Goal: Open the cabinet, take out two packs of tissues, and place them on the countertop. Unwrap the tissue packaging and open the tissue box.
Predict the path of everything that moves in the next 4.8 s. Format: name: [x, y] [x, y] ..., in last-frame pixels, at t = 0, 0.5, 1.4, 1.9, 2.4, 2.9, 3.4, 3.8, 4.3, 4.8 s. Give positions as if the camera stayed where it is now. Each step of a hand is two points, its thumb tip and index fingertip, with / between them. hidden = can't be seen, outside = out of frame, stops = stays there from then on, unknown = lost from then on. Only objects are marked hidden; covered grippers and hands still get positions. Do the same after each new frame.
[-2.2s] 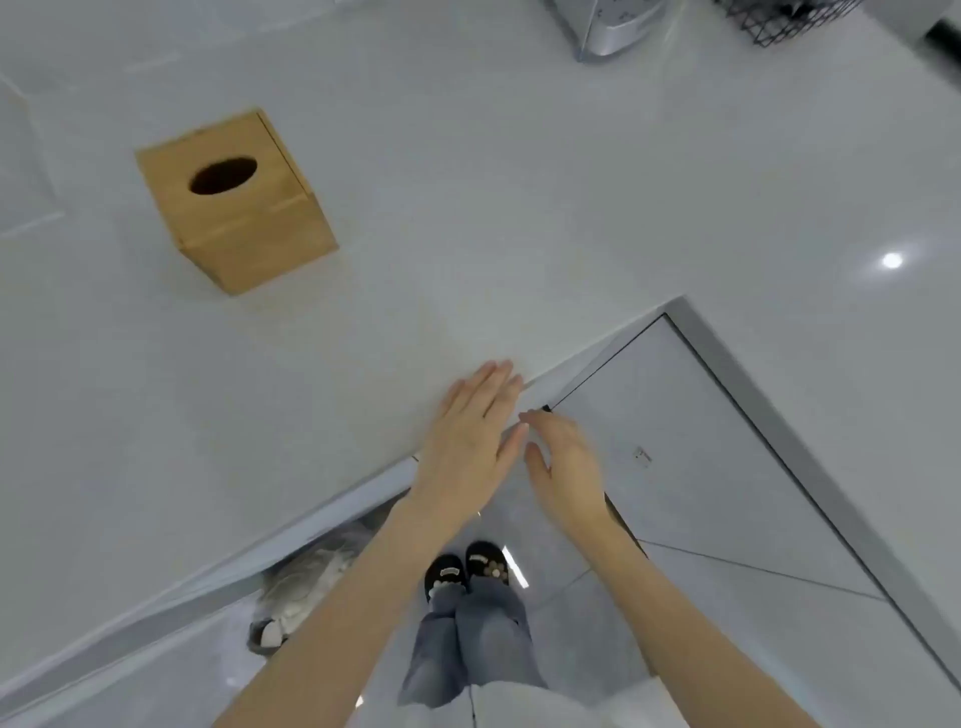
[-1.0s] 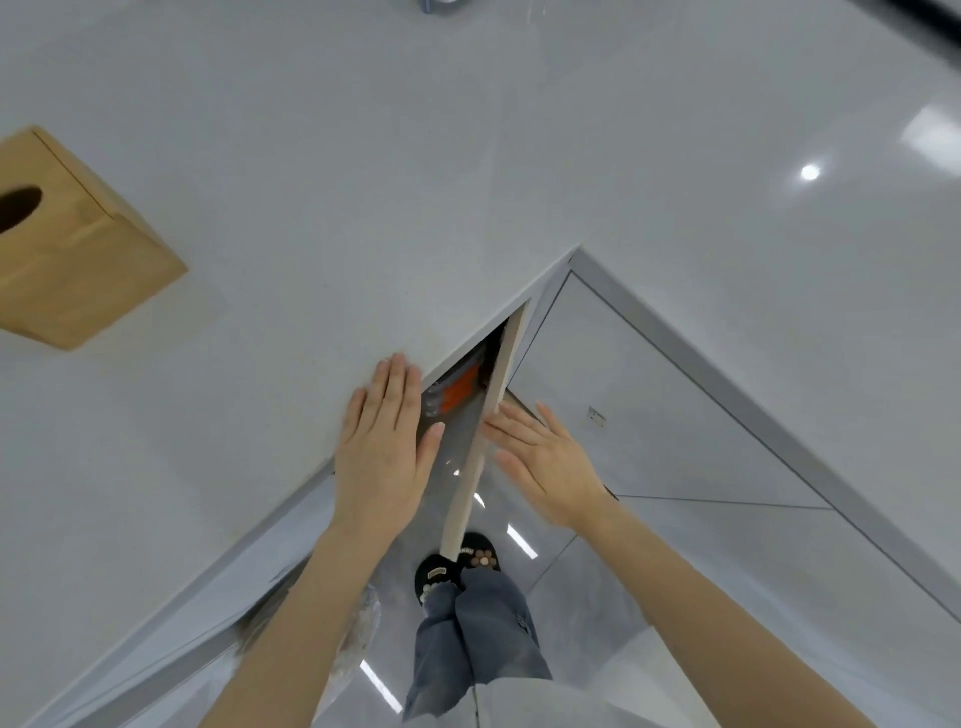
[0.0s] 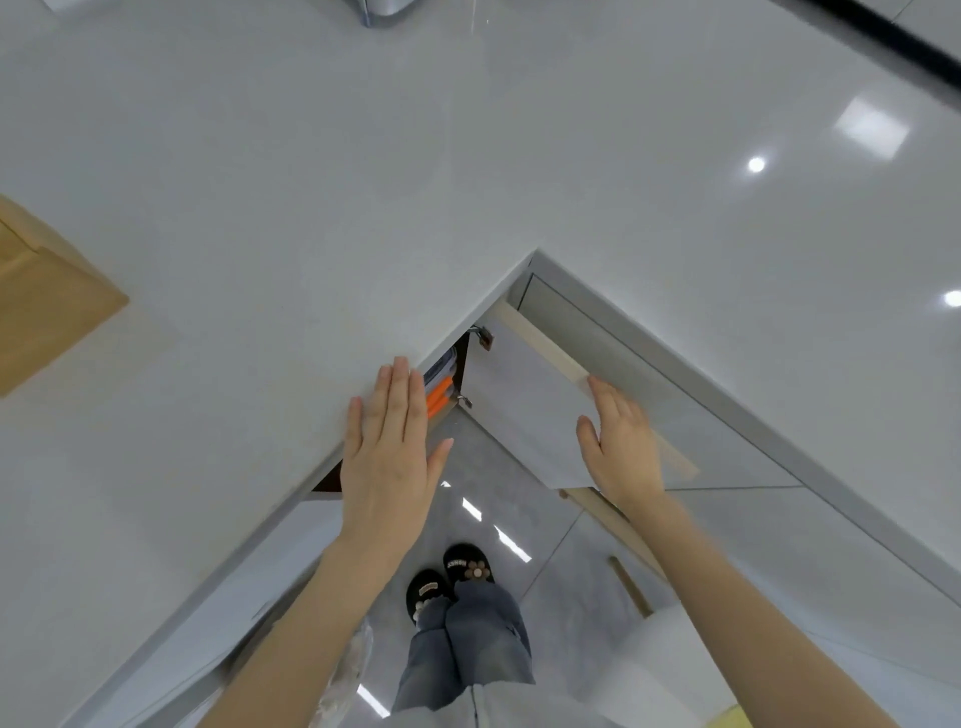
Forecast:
white cabinet door: [548, 408] [582, 402] [582, 402] [582, 402] [582, 402] [582, 402] hidden hidden hidden hidden
white tissue stack: hidden hidden hidden hidden [457, 447] [364, 402] [254, 320] [176, 218] [132, 209] [132, 209]
white tissue stack: hidden hidden hidden [466, 428] [582, 432] [509, 294] [348, 215] [259, 119] [224, 115] [224, 115]
clear plastic bag: hidden hidden hidden [476, 444] [536, 439] [443, 343] [294, 243] [189, 126] [195, 166] [198, 174]
left hand: [445, 428]/[402, 371] [413, 422]/[367, 374] [411, 420]/[368, 373] [414, 449]/[376, 381] [438, 437]/[388, 365] [334, 378]/[335, 343] [211, 256]/[196, 251] [84, 127]/[76, 117] [176, 245]/[180, 233] [167, 239]/[138, 184]
right hand: [587, 415]/[593, 378] [440, 376]/[443, 350] [411, 379]/[430, 367] [480, 414]/[496, 413] [597, 409]/[598, 402] [481, 227]/[466, 223] [317, 141]/[313, 149] [226, 21]/[214, 36] [319, 136]/[304, 146] [305, 151]/[260, 120]

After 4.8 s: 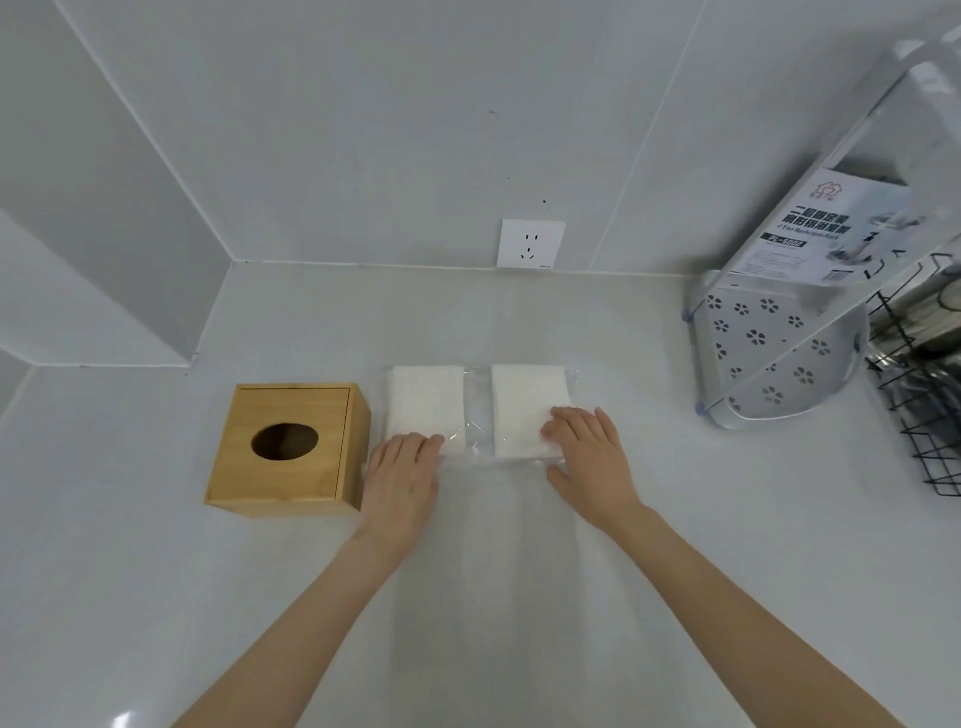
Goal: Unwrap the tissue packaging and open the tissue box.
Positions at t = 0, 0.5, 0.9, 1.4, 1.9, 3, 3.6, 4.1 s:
white tissue stack: [426, 408] [426, 408] [426, 408] [425, 463] [428, 450] [425, 409] stops
white tissue stack: [530, 408] [530, 408] [530, 408] [534, 475] [536, 462] [533, 407] [537, 396] [537, 396]
clear plastic bag: [480, 432] [481, 474] [481, 521] [483, 531] [482, 532] [489, 511] [482, 528] [482, 528]
left hand: [419, 483]/[436, 441] [422, 548]/[425, 558] [424, 616]/[421, 604] [422, 565]/[440, 501] [445, 461]/[444, 449] [441, 359]/[439, 353] [353, 375]/[362, 352] [265, 508]/[248, 393]
right hand: [564, 480]/[552, 440] [571, 569]/[556, 556] [570, 631]/[562, 620] [546, 552]/[540, 507] [549, 481]/[534, 467] [541, 364]/[543, 356] [429, 383]/[422, 364] [308, 496]/[329, 400]

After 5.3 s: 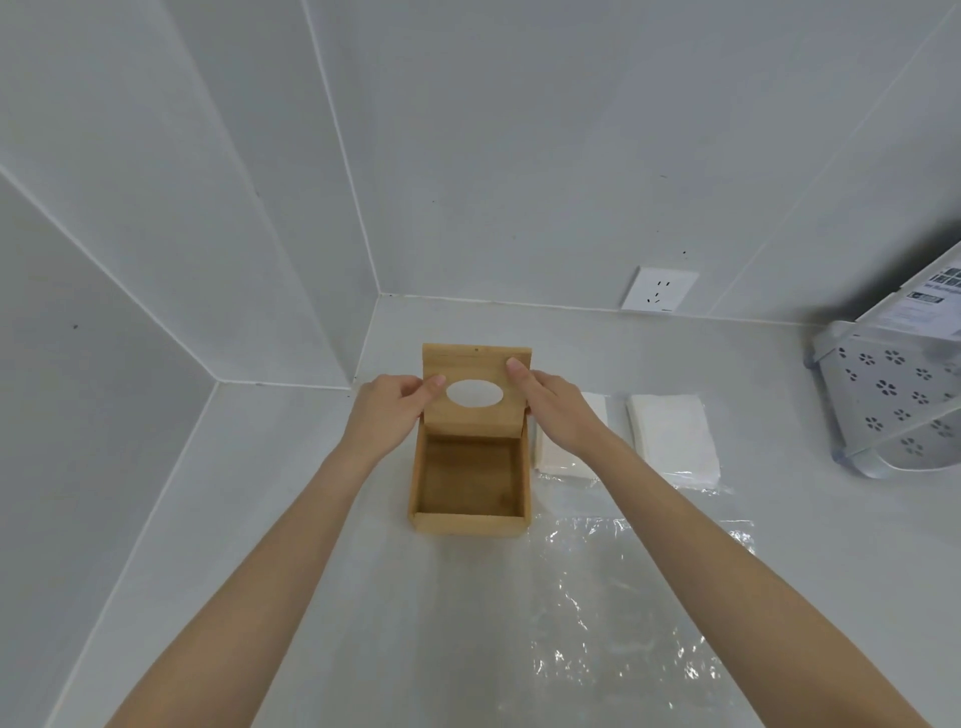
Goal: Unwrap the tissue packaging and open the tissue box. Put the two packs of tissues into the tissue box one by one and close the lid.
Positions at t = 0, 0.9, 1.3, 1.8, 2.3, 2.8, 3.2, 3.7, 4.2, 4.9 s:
white tissue stack: [568, 446] [568, 446] [568, 446] [568, 446] [568, 446] [568, 446] [568, 446] [568, 446] [575, 479] [599, 512]
clear plastic bag: [631, 570] [639, 552] [636, 552] [645, 555] [648, 548] [646, 565] [653, 602] stops
left hand: [440, 371]/[428, 409] [605, 676]/[585, 624] [609, 644]/[591, 624] [603, 612]/[600, 640] [626, 633]/[619, 595] [545, 574]/[536, 547] [553, 569]/[548, 555] [540, 567]/[532, 551] [547, 561]/[543, 555] [542, 554]/[539, 548]
right hand: [509, 357]/[511, 404] [626, 663]/[617, 610] [624, 647]/[616, 627] [636, 621]/[629, 614] [618, 629]/[604, 605] [611, 638]/[611, 593] [612, 619]/[604, 570] [600, 509]/[611, 492] [582, 501]/[599, 500] [594, 526]/[604, 509]

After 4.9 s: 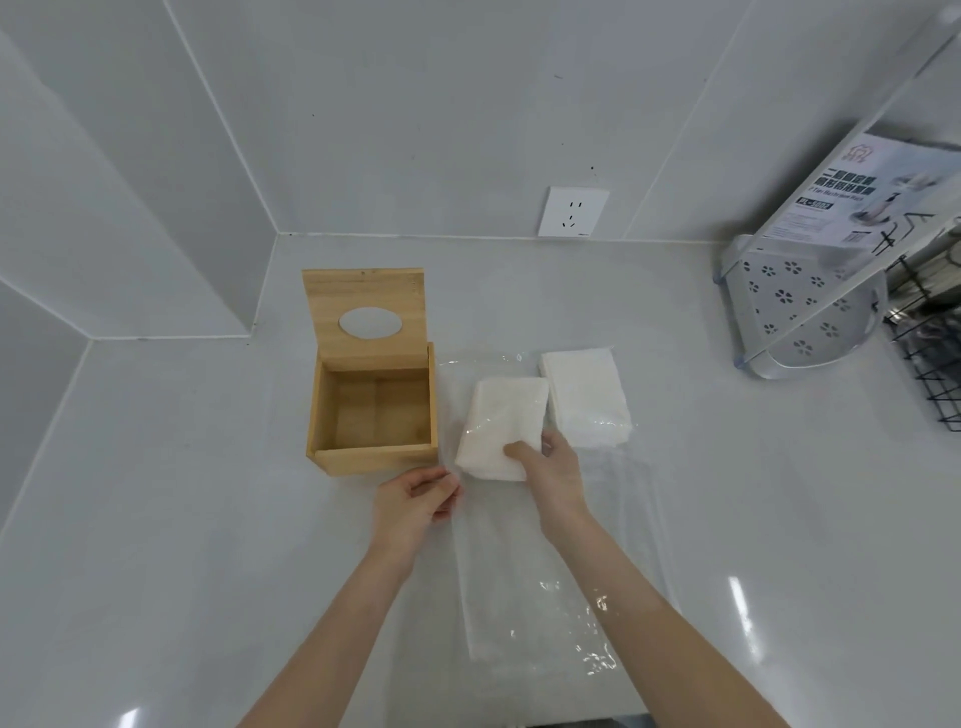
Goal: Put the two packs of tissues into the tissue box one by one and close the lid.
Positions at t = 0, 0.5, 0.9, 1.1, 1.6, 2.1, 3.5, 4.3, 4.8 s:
white tissue stack: [503, 428] [525, 494] [527, 430] [530, 431] [539, 551] [602, 670] [355, 389] [374, 407] [376, 407]
clear plastic bag: [556, 510] [550, 536] [555, 470] [556, 471] [555, 440] [542, 429] stops
left hand: [456, 478]/[453, 472] [483, 565]/[483, 541] [477, 489]/[475, 486] [471, 493]/[466, 484] [465, 495]/[456, 481] [462, 484]/[443, 475] [324, 367]/[329, 372] [344, 388]/[338, 402] [334, 425]/[327, 410]
right hand: [507, 446]/[517, 429] [536, 497]/[538, 483] [532, 440]/[536, 422] [531, 433]/[539, 423] [547, 536]/[532, 518] [614, 584]/[562, 562] [415, 364]/[418, 369] [427, 424]/[423, 419] [437, 421]/[433, 415]

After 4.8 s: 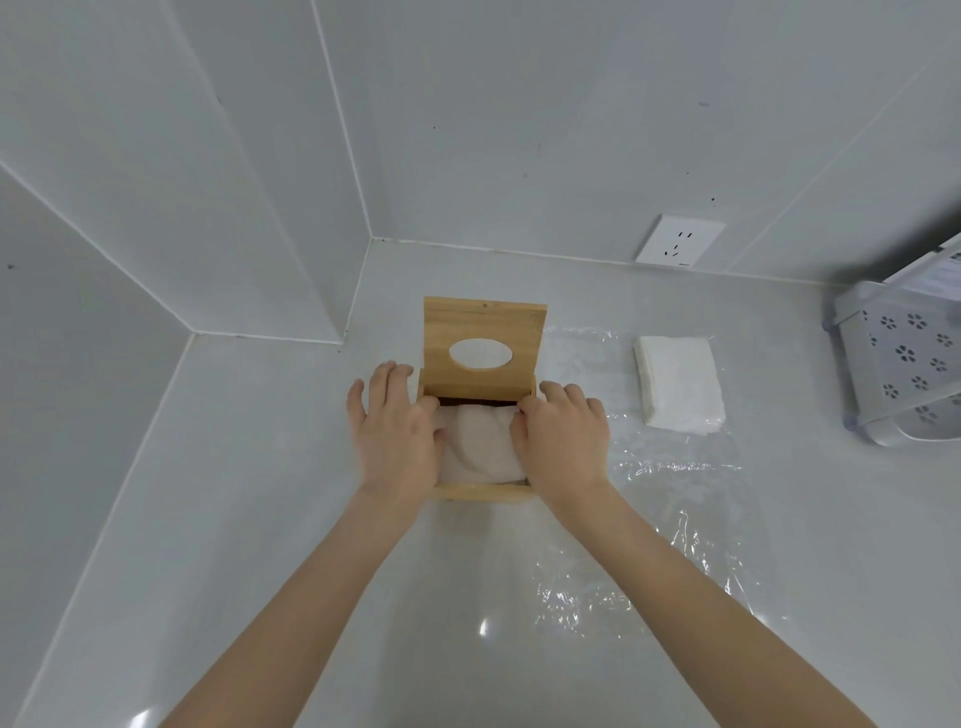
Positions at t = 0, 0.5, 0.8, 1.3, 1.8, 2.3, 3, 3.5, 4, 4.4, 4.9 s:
white tissue stack: [680, 383] [680, 383] [680, 383] [680, 383] [680, 383] [680, 383] [680, 383] [680, 383] [680, 383] [680, 383] [671, 427]
clear plastic bag: [646, 480] [646, 480] [646, 480] [646, 480] [646, 480] [646, 480] [632, 484] [649, 482] [639, 530] [624, 543] [631, 538]
left hand: [426, 450]/[422, 435] [449, 441]/[455, 431] [435, 431]/[443, 436] [477, 458]/[446, 475] [455, 498]/[428, 499] [614, 600]/[600, 549] [628, 590]/[625, 585] [672, 584]/[684, 569] [698, 611]/[695, 578] [631, 500]/[610, 452] [632, 499]/[620, 458]
right hand: [532, 459]/[532, 455] [521, 449]/[503, 431] [520, 446]/[499, 429] [499, 455]/[500, 470] [509, 486]/[502, 472] [642, 555]/[623, 532] [678, 630]/[656, 617] [658, 544]/[664, 494] [663, 546]/[649, 534] [682, 488]/[710, 463] [678, 447]/[708, 457]

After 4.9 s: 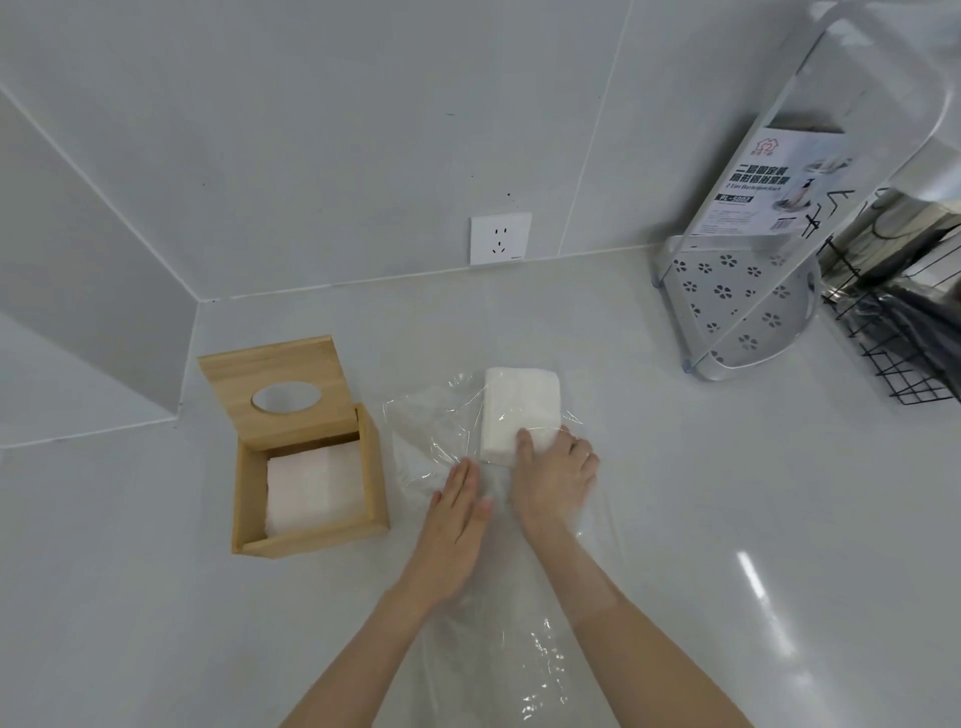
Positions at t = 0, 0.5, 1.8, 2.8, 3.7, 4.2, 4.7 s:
white tissue stack: [521, 414] [529, 441] [504, 444] [539, 663] [345, 562] [290, 485] [294, 472]
clear plastic bag: [503, 533] [499, 531] [479, 444] [494, 453] [487, 445] stops
left hand: [486, 496]/[475, 458] [485, 487]/[475, 454] [470, 559]/[441, 504] [456, 550]/[451, 525] [323, 580]/[340, 533] [233, 495]/[253, 487] [242, 481]/[241, 472]
right hand: [530, 431]/[566, 432] [545, 457]/[560, 454] [516, 471]/[533, 455] [588, 626]/[564, 614] [384, 536]/[387, 537] [333, 462]/[341, 469] [345, 445]/[359, 450]

